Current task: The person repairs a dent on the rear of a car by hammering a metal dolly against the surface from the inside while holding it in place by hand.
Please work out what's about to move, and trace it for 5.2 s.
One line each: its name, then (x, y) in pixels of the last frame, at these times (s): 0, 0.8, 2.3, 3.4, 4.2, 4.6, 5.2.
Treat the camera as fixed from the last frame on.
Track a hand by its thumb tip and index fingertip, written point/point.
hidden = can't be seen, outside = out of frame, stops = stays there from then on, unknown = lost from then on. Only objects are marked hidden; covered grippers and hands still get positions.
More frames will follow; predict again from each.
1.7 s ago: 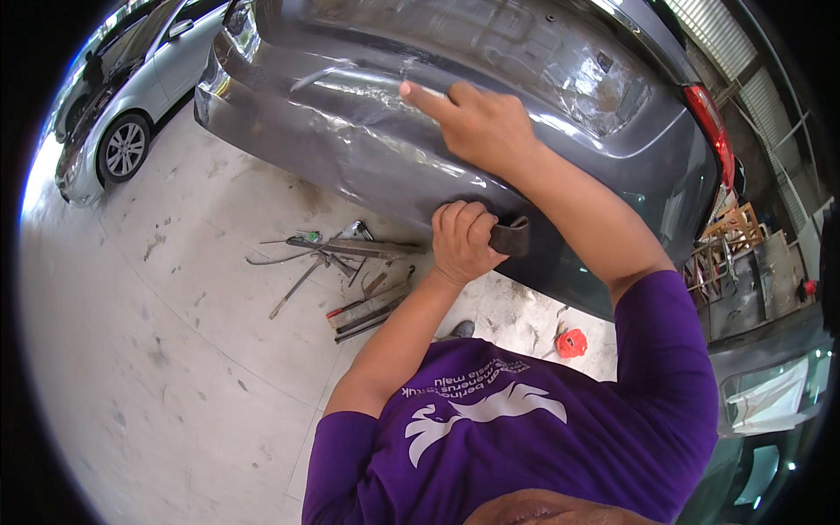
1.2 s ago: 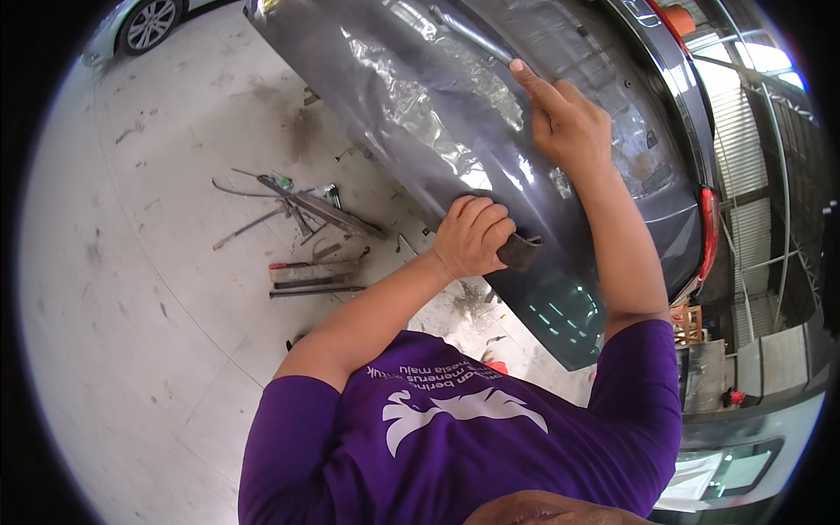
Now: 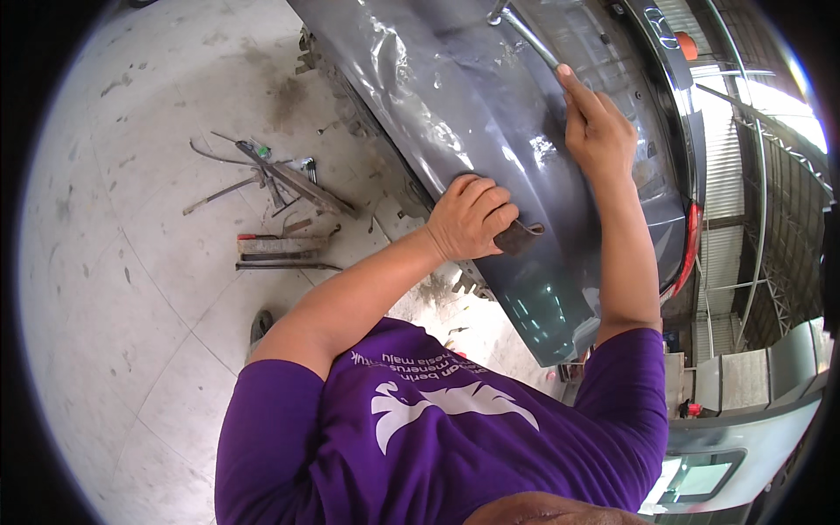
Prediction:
metal pick hammer: (541, 49) (527, 39) (560, 63) (625, 363) (628, 368) (630, 368) (617, 374)
curved dark metal dolly: (517, 236) (517, 237) (520, 239) (469, 233) (456, 227) (449, 228) (445, 245)
gray car tailgate: (525, 138) (519, 132) (534, 121) (557, 165) (572, 192) (570, 198) (551, 195)
left hand: (515, 234)/(515, 208) (515, 232)/(514, 208) (518, 232)/(516, 208) (474, 226)/(468, 203) (465, 219)/(450, 186) (460, 219)/(441, 186) (454, 228)/(434, 197)
right hand: (571, 100)/(558, 72) (556, 87)/(544, 57) (583, 117)/(583, 84) (610, 372)/(621, 355) (609, 377)/(622, 369) (620, 372)/(628, 374) (610, 379)/(622, 374)

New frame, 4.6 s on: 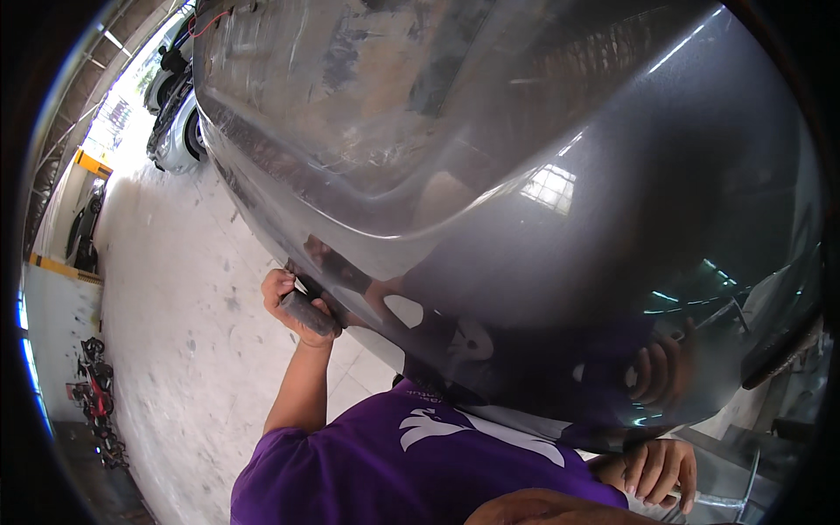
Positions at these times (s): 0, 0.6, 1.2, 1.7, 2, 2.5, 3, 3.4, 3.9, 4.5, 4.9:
metal pick hammer: (703, 499) (679, 501) (708, 456) (706, 450) (711, 462) (715, 459) (717, 469) (717, 470) (718, 461) (727, 473) (811, 336)
curved dark metal dolly: (307, 312) (304, 330) (372, 299) (372, 297) (445, 409) (412, 400) (413, 413) (414, 413) (427, 391) (440, 375) (470, 383)
gray car tailgate: (459, 190) (435, 204) (491, 191) (524, 188) (566, 227) (622, 263) (620, 268) (612, 262) (562, 233) (488, 176) (469, 193)
left hand: (319, 299)/(285, 281) (317, 309)/(286, 292) (382, 286)/(350, 272) (385, 293)/(355, 286) (458, 387)/(401, 380) (423, 380)/(376, 375) (428, 394)/(377, 381) (432, 393)/(381, 384) (435, 368)/(391, 373) (443, 353)/(403, 361) (476, 364)/(438, 369)
right hand: (678, 503)/(687, 513) (664, 505)/(681, 508) (678, 466)/(699, 454) (679, 458)/(696, 449) (681, 482)/(696, 480) (709, 466)/(694, 495) (720, 474)/(695, 506) (719, 470)/(689, 507) (716, 467)/(687, 495) (704, 482)/(701, 493) (764, 442)/(763, 333)

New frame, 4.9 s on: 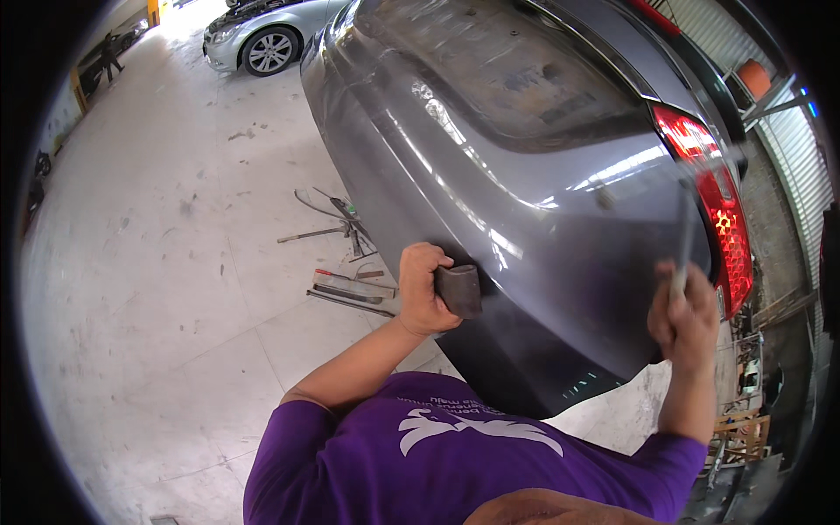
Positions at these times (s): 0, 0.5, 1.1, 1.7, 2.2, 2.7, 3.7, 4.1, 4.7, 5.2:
metal pick hammer: (684, 243) (457, 62) (425, 85) (433, 63) (428, 55) (425, 64) (444, 90) (450, 73) (456, 71) (449, 79)
curved dark metal dolly: (458, 289) (474, 308) (477, 305) (481, 313) stops
gray car tailgate: (525, 164) (488, 175) (474, 187) (473, 186) (470, 177) (470, 181) (473, 188) stops
left hand: (463, 281)/(447, 261) (475, 303)/(460, 275) (483, 301)/(460, 273) (487, 316)/(466, 281) (489, 316)/(468, 281) (489, 313)/(467, 280) (488, 314)/(467, 280) (487, 313)/(467, 280) stops
right hand: (676, 302)/(658, 259) (516, 101)/(493, 71) (480, 98)/(444, 82) (475, 84)/(439, 69) (475, 81)/(442, 66) (472, 83)/(437, 65) (503, 103)/(458, 85) (507, 104)/(465, 85) (511, 94)/(474, 77) (504, 107)/(465, 89)

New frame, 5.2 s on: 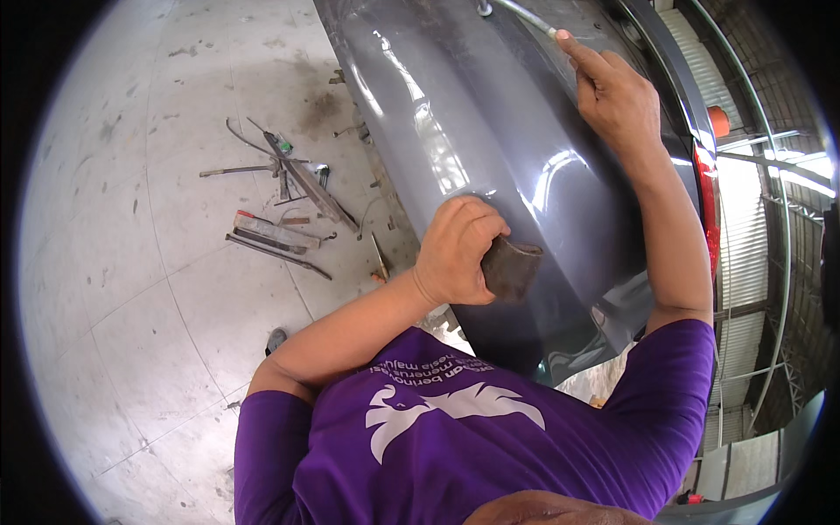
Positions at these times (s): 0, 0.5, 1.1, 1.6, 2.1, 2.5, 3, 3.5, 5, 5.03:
metal pick hammer: (538, 22) (530, 3) (516, 10) outside outside (520, 2) (540, 19) (552, 39) (662, 103) (667, 115)
gray car tailgate: (525, 131) (525, 126) (528, 129) (529, 130) (530, 129) (530, 126) (533, 135) (530, 142) (555, 127) (555, 128)
right hand: (578, 71)/(554, 39) (563, 50)/(538, 21) (554, 40)/(530, 12) (535, 22)/outside (538, 27)/(519, 2) (550, 33)/(528, 8) (574, 62)/(552, 32) (579, 88)/(560, 57) (673, 151)/(674, 121) (678, 165)/(677, 136)

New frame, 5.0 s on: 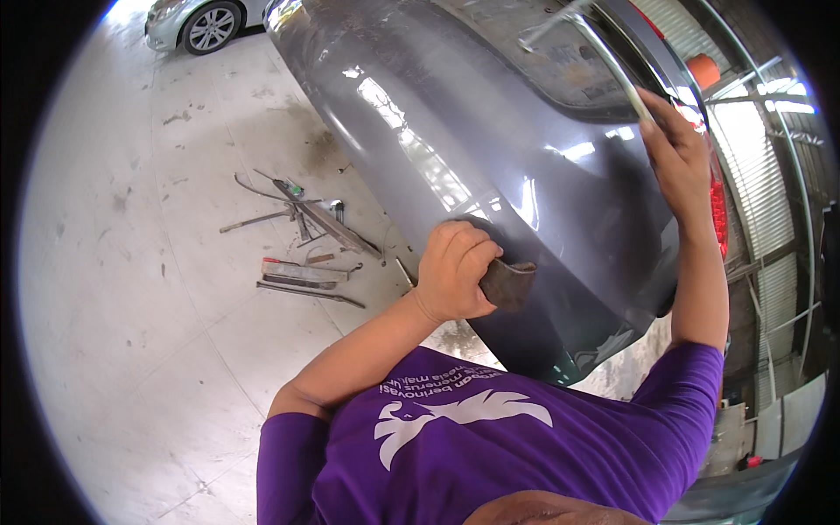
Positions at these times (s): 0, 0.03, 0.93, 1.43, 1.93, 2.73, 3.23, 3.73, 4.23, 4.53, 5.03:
metal pick hammer: (619, 75) (628, 86) (512, 262) (508, 264) (520, 247) (515, 255) (373, 216) (312, 204) (337, 120) (339, 112) (355, 109)
curved dark metal dolly: (507, 282) (507, 283) (454, 294) (437, 292) (421, 292) (526, 300) (540, 286) (540, 294) (539, 302) (536, 307) (532, 309)
gray car tailgate: (518, 131) (519, 132) (506, 171) (527, 168) (561, 167) (557, 159) (549, 153) (527, 151) stops
left hand: (506, 275)/(497, 247) (506, 275)/(496, 247) (458, 286)/(446, 264) (449, 282)/(426, 264) (445, 291)/(421, 268) (551, 311)/(538, 269) (413, 255)/(383, 217) (331, 235)/(317, 216) (355, 156)/(333, 133) (362, 146)/(342, 122) (366, 144)/(350, 116)
right hand: (642, 121)/(637, 89) (651, 134)/(645, 103) (545, 282)/(553, 255) (537, 290)/(544, 264) (547, 294)/(554, 261) (547, 316)/(536, 300) (565, 287)/(552, 286) (565, 290)/(554, 290) (561, 296)/(554, 294) (556, 301)/(551, 298) (553, 303)/(551, 300)

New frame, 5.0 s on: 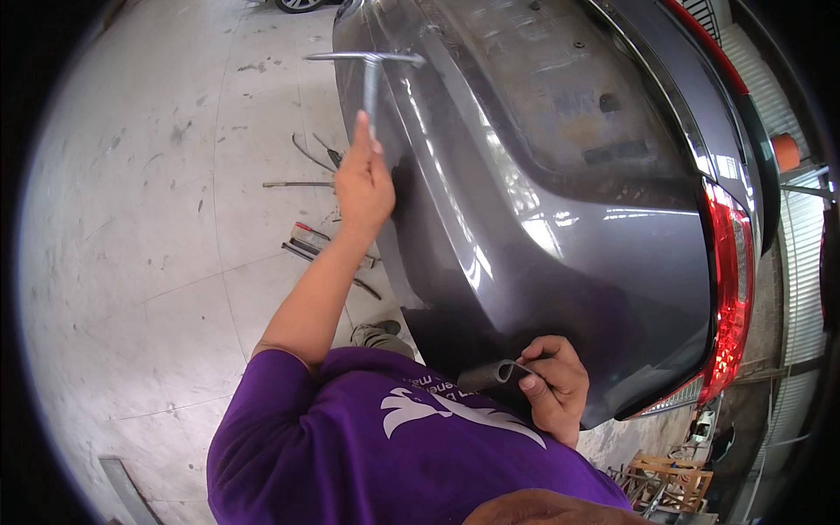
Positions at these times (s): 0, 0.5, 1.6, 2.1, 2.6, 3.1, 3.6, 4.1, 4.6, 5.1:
metal pick hammer: (370, 102) (386, 107) (361, 90) (360, 87) (379, 105) (380, 107) (365, 93) (373, 90) (366, 108) (359, 105)
curved dark metal dolly: (493, 375) (495, 376) (476, 384) (476, 386) (478, 387) (482, 387) (480, 386) (479, 388) (473, 389) (469, 389)
gray car tailgate: (551, 184) (547, 182) (553, 190) (556, 194) (551, 190) (540, 183) (541, 186) (542, 186) (551, 194) (553, 206)
left hand: (375, 142)/(364, 109) (387, 146)/(377, 111) (368, 131)/(356, 102) (372, 129)/(361, 98) (384, 152)/(376, 116) (378, 146)/(367, 112) (376, 136)/(365, 102) (375, 130)/(366, 100) (362, 148)/(351, 118) (357, 143)/(345, 113)
right hand: (517, 379)/(521, 372) (519, 380)/(522, 373) (504, 386)/(510, 379) (503, 387)/(509, 382) (505, 386)/(511, 380) (505, 388)/(511, 380) (505, 388)/(510, 380) (502, 390)/(511, 382) (496, 391)/(506, 384) (494, 395)/(506, 389)

